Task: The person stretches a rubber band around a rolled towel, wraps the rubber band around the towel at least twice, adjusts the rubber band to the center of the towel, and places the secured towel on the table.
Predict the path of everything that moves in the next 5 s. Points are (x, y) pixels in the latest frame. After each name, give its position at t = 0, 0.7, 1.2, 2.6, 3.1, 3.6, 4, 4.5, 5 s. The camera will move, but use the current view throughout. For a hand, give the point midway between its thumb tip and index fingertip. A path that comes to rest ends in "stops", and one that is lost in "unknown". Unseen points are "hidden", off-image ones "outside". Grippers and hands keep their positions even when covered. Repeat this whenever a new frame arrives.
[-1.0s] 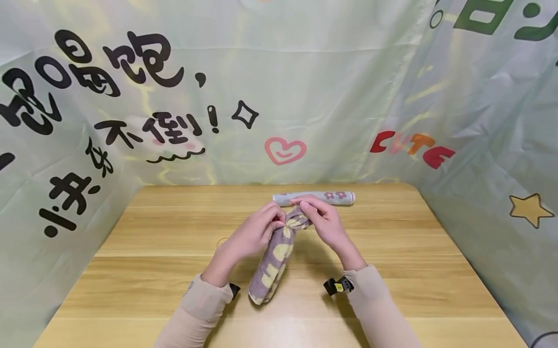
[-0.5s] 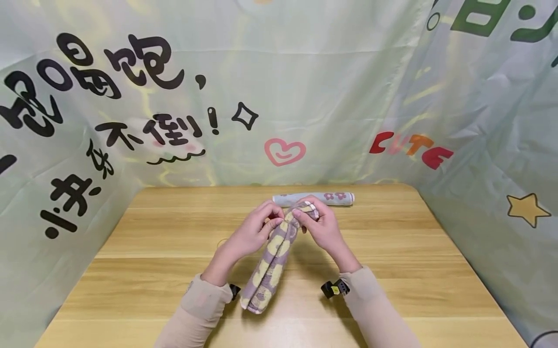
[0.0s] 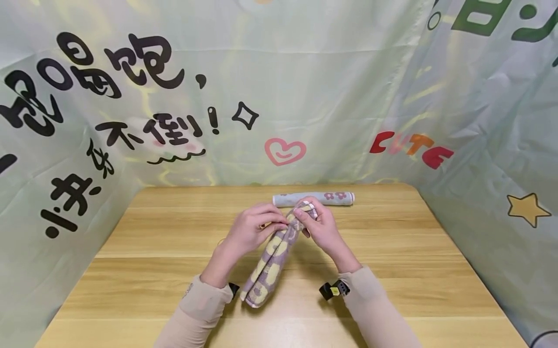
purple and yellow rolled towel: (276, 251) (296, 254) (282, 246) (287, 244) (289, 251) (292, 250) (286, 240) (290, 244) (292, 245)
thin rubber band: (292, 226) (304, 233) (288, 229) (296, 231) (298, 236) (299, 236) (287, 226) (295, 231) (298, 232)
left hand: (291, 227) (304, 241) (288, 228) (297, 231) (300, 238) (301, 239) (286, 228) (291, 227) (299, 231)
right hand: (299, 211) (311, 202) (302, 201) (304, 211) (306, 210) (310, 207) (306, 200) stops

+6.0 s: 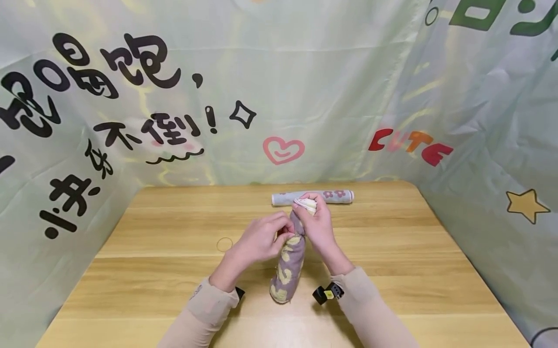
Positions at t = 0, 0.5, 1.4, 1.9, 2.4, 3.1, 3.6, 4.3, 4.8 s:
purple and yellow rolled towel: (293, 248) (301, 246) (283, 244) (285, 240) (287, 241) (300, 245) (288, 234) stops
thin rubber band: (296, 235) (302, 238) (284, 225) (293, 221) (291, 230) (302, 236) (287, 226) (290, 224) (294, 225)
left hand: (297, 237) (303, 242) (284, 224) (294, 222) (291, 227) (302, 237) (287, 226) (289, 225) (294, 226)
right hand: (303, 204) (316, 198) (304, 209) (309, 206) (303, 208) (314, 200) (317, 188) (311, 200) (310, 199)

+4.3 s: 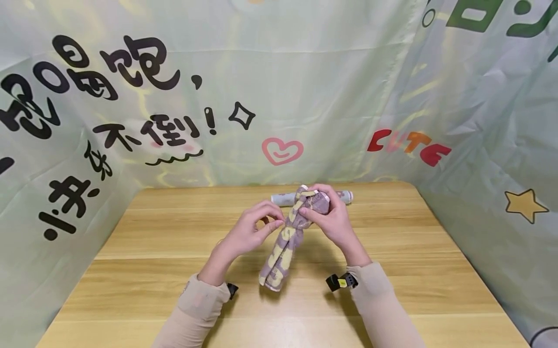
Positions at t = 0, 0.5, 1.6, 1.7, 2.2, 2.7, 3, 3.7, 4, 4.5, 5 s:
purple and yellow rolled towel: (289, 238) (290, 235) (306, 243) (311, 243) (287, 237) (286, 237) (285, 233) (288, 234) (293, 241) (297, 241) (299, 239)
thin rubber band: (289, 224) (294, 225) (305, 238) (309, 239) (289, 229) (288, 226) (292, 227) (292, 230) (294, 236) (298, 235) (299, 234)
left hand: (288, 226) (293, 227) (306, 240) (308, 242) (288, 229) (286, 228) (292, 229) (292, 232) (293, 233) (298, 236) (299, 236)
right hand: (310, 200) (309, 200) (318, 199) (322, 198) (310, 203) (310, 203) (307, 204) (308, 206) (307, 210) (306, 204) (309, 200)

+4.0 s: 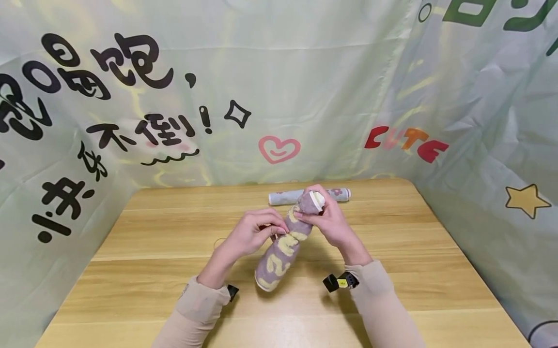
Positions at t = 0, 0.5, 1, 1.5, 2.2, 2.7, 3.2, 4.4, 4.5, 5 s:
purple and yellow rolled towel: (290, 240) (294, 240) (296, 238) (295, 237) (281, 223) (264, 206) (259, 213) (218, 203) stops
thin rubber band: (291, 235) (295, 234) (296, 233) (296, 234) (280, 226) (265, 207) (259, 213) (217, 203) stops
left hand: (290, 232) (295, 235) (296, 235) (297, 235) (289, 214) (255, 191) (232, 194) (193, 198) stops
right hand: (304, 209) (303, 203) (306, 199) (308, 198) (298, 195) (289, 206) (298, 219) (255, 195) stops

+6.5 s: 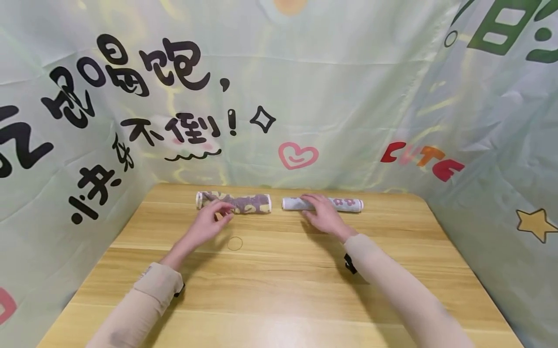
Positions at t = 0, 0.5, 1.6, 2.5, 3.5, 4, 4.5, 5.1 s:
light blue rolled towel: (323, 204) (323, 205) (322, 217) (316, 222) (312, 223) (315, 230) (317, 231) (317, 239)
thin rubber band: (235, 244) (235, 244) (245, 236) (274, 205) (280, 200) (285, 198) (300, 204) (315, 212)
left hand: (236, 213) (248, 239) (249, 231) (278, 195) (285, 197) (289, 195) (304, 206) (316, 213)
right hand: (306, 205) (315, 205) (311, 216) (314, 218) (307, 216) (310, 212) (315, 209) (317, 212)

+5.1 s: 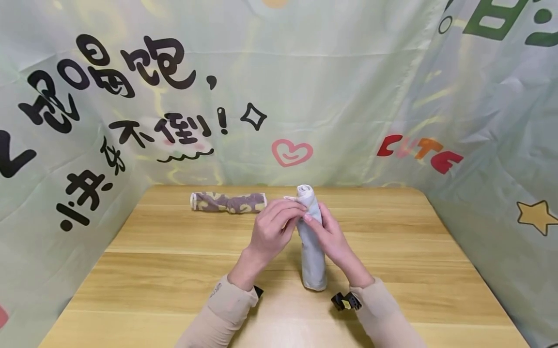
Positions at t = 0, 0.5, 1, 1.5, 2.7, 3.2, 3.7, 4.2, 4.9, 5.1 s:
light blue rolled towel: (311, 239) (311, 237) (312, 235) (317, 235) (340, 234) (319, 251) (318, 252) (324, 236) (314, 242) (312, 245)
thin rubber band: (306, 212) (300, 209) (300, 210) (315, 214) (323, 242) (316, 232) (311, 232) (301, 221) (293, 211) (290, 210)
left hand: (308, 213) (300, 205) (304, 208) (319, 217) (328, 251) (321, 239) (328, 237) (312, 202) (311, 214) (310, 216)
right hand: (310, 210) (315, 213) (321, 213) (323, 199) (363, 196) (329, 206) (330, 204) (350, 194) (313, 220) (302, 227)

